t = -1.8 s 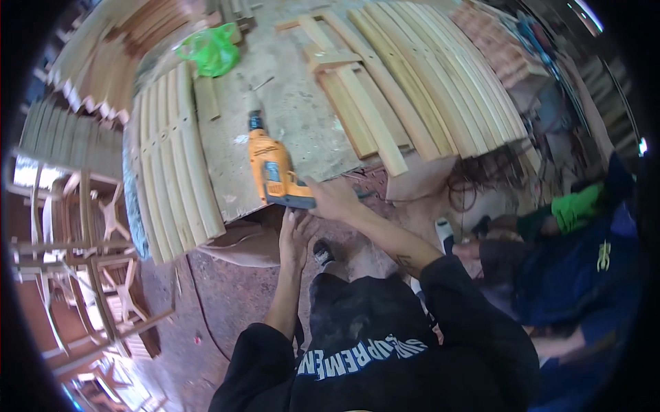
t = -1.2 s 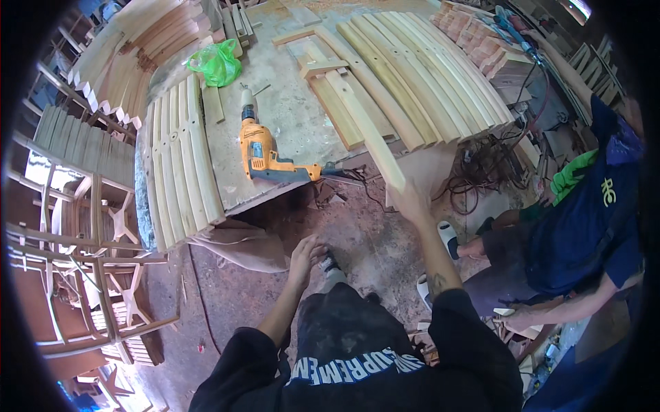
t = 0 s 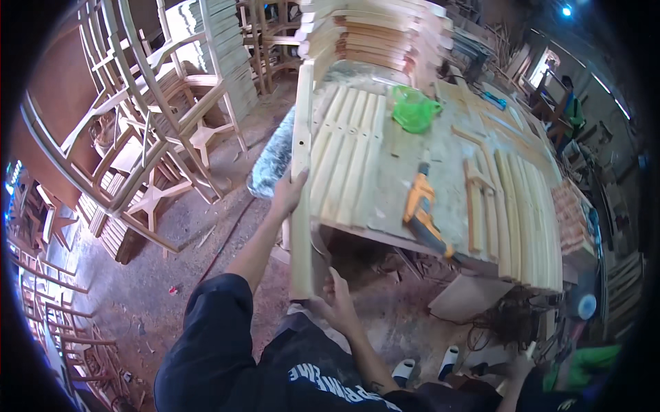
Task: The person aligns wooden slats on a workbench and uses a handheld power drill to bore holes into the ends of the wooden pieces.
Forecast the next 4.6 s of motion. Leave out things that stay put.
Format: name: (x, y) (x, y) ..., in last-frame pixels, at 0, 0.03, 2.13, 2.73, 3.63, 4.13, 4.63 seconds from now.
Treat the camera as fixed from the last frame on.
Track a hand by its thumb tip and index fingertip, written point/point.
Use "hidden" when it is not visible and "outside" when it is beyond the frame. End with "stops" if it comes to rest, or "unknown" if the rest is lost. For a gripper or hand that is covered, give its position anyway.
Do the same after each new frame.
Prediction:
curved pale wooden slat: (301, 167) (295, 167) (334, 112) stops
left hand: (309, 177)/(304, 178) (296, 168)/(292, 170) (317, 195)/(317, 170) (354, 194)/(357, 174) (364, 155)/(363, 135) (360, 150)/(359, 132) (361, 149)/(359, 133)
right hand: (319, 299)/(336, 274) (313, 291)/(331, 266) (352, 339)/(354, 337) (333, 354)/(331, 356) (393, 327)/(390, 330) stops

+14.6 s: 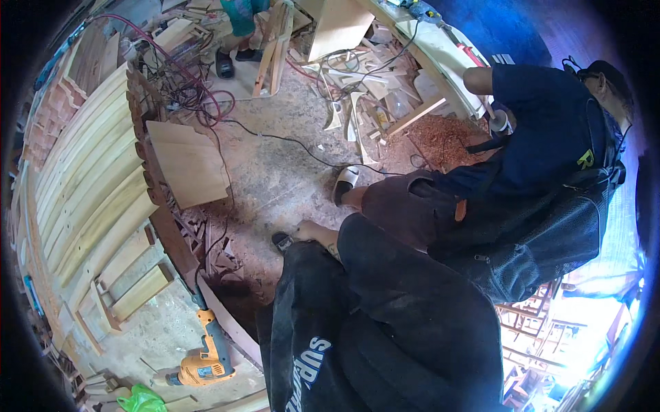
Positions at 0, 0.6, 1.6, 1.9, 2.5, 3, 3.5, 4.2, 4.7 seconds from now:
curved pale wooden slat: (106, 243) (106, 243) (106, 243) (106, 243) (106, 243) (106, 243) (156, 229) (154, 249) (124, 273)
left hand: outside (196, 406)/outside (202, 407)/outside (214, 403)/outside stops

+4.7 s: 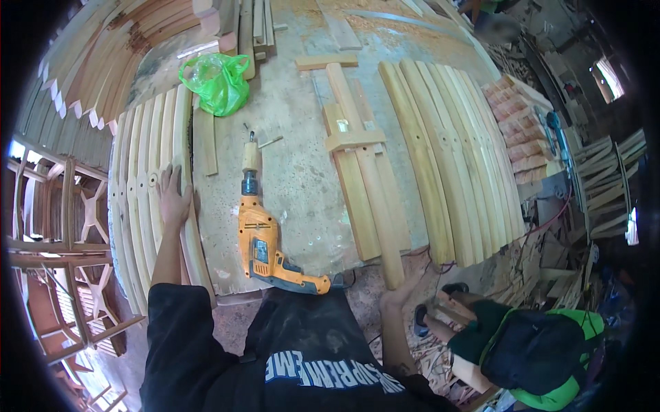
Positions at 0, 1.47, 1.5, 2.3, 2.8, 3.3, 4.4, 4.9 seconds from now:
orange power drill: (259, 235) (259, 235) (259, 235) (259, 235) (259, 235) (259, 235) (245, 229) (269, 246)
left hand: (188, 186)/(176, 166) (183, 180)/(173, 161) (181, 182)/(171, 162) (185, 183)/(173, 163) (188, 187)/(176, 167) (336, 146)/(333, 121) (236, 239)/(232, 229) (252, 223)/(264, 221)
right hand: (423, 270)/(416, 263) (379, 274)/(380, 288) (372, 278)/(380, 292) (368, 241)/(402, 221) (367, 235)/(402, 212) (368, 230)/(400, 212) (276, 272)/(273, 254) (303, 302)/(305, 282)

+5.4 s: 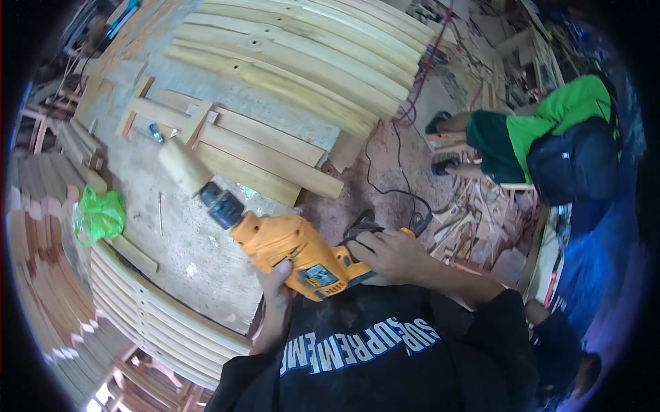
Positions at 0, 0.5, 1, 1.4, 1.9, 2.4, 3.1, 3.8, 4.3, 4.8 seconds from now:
orange power drill: (291, 250) (407, 190) (445, 211) (435, 217) (427, 228) (424, 231) stops
left hand: (283, 264)/(271, 225) (414, 192)/(386, 178) (435, 208)/(422, 203) (427, 212)/(415, 206) (414, 225)/(406, 216) (413, 229)/(409, 222) (401, 230)/(402, 218) (408, 230)/(404, 221) unknown
right hand: (363, 278)/(353, 244) (441, 200)/(434, 180) (481, 201)/(469, 185) (473, 211)/(458, 196) (463, 225)/(448, 210) (460, 231)/(451, 216) (460, 221)/(450, 206) stops

